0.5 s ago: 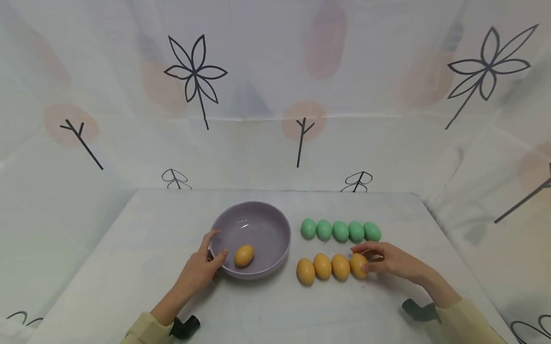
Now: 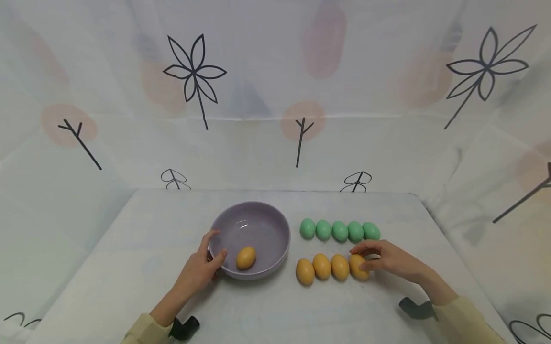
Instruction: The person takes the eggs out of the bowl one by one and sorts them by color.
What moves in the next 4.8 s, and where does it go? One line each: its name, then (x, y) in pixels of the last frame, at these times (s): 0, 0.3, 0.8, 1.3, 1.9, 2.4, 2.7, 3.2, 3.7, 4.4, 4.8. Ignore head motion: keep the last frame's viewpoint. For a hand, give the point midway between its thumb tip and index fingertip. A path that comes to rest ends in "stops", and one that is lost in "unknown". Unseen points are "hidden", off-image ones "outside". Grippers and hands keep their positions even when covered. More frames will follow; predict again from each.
yellow egg: (246, 258) (246, 258) (246, 258) (246, 258) (246, 258) (246, 258) (246, 258) (246, 258) (246, 259) (293, 213) (353, 215)
right hand: (365, 261) (364, 262) (365, 262) (366, 259) (326, 229) (284, 224) (263, 229) (244, 247) (251, 260) (297, 212) (361, 213)

